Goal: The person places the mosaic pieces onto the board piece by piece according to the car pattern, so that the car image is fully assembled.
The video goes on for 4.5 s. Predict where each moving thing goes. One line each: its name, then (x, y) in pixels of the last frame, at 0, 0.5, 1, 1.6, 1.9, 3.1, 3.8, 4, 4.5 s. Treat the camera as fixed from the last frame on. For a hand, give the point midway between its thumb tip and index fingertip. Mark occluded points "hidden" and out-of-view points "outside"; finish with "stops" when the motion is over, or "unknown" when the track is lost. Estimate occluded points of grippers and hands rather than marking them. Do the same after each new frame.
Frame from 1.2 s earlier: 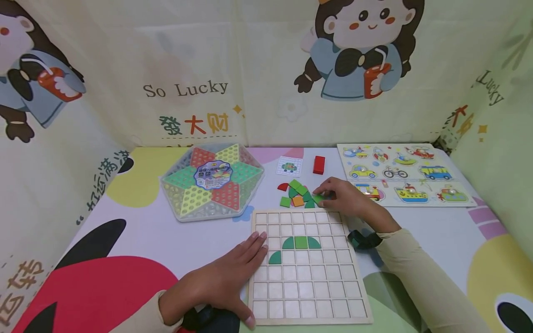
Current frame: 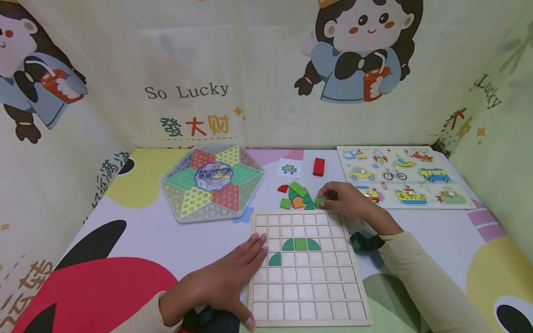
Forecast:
light green square tile: (319, 203) (318, 204) (317, 203) (304, 218) (298, 230) (288, 258) stops
right hand: (320, 203) (321, 205) (317, 201) (304, 218) (296, 229) (284, 258) (283, 258) (283, 253) (293, 224)

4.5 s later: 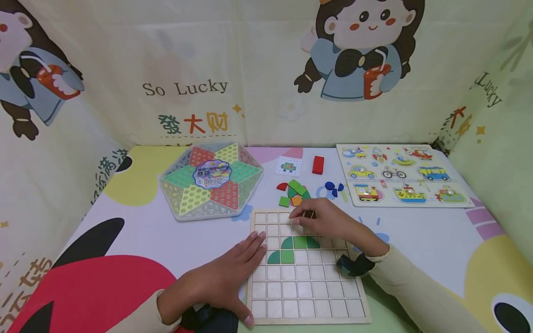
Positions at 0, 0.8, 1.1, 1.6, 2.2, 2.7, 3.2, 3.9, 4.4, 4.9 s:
orange square tile: (297, 200) (295, 202) (295, 201) (295, 201) (297, 201) (298, 201) (300, 201) (304, 211) (300, 223) (300, 239)
right hand: (292, 223) (298, 204) (298, 201) (294, 202) (296, 203) (296, 203) (299, 200) (305, 211) (299, 224) (299, 240)

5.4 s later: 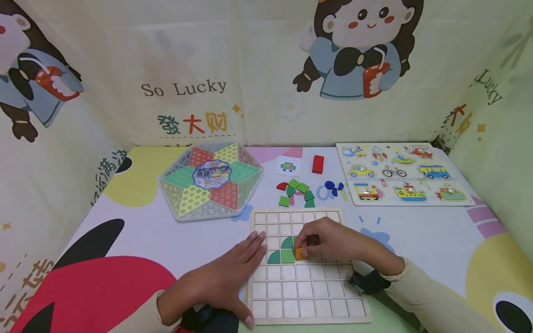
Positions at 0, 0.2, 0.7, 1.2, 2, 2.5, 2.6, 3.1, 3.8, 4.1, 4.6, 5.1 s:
right hand: (300, 256) (300, 257) (298, 258) (298, 251) (289, 218) (287, 199) (288, 196) (283, 183) (280, 185) (279, 187) (279, 188) (283, 180)

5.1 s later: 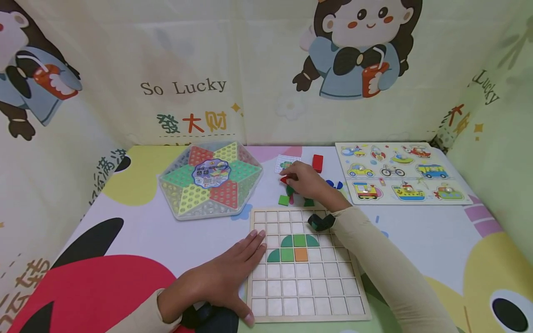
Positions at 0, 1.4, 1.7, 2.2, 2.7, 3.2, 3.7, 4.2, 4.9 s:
red quarter-circle tile: (285, 179) (306, 195) (309, 201) (314, 215) (314, 234) (312, 251) (314, 255) stops
right hand: (283, 179) (306, 194) (309, 202) (314, 216) (314, 235) (311, 254) (311, 257) (310, 260) (314, 233)

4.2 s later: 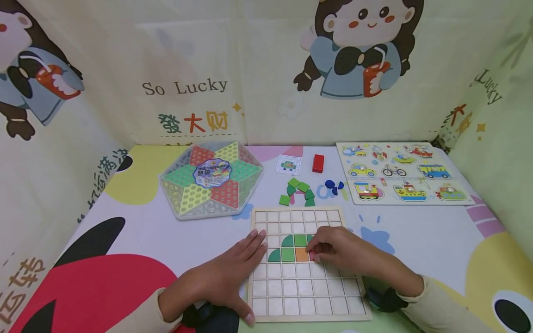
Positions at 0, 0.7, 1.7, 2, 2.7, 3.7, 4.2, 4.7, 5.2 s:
dark green quarter-circle tile: (309, 194) (309, 194) (309, 194) (309, 194) (307, 195) (301, 193) stops
right hand: (310, 259) (315, 233) (315, 199) (313, 195) (308, 194) (301, 195) stops

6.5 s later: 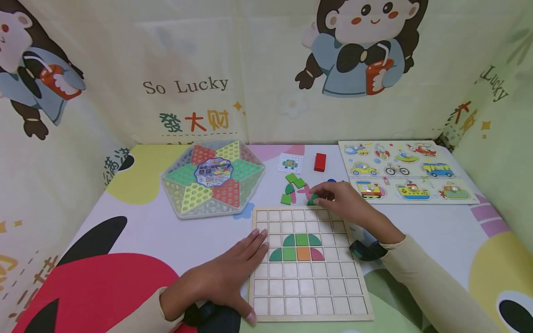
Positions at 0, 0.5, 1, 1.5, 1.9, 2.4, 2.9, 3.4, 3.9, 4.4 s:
dark green quarter-circle tile: (314, 198) (315, 224) (317, 242) (328, 252) stops
right hand: (312, 200) (314, 224) (319, 244) (326, 255) (326, 253) (325, 252) (324, 239) (319, 219) (318, 201) (315, 198)

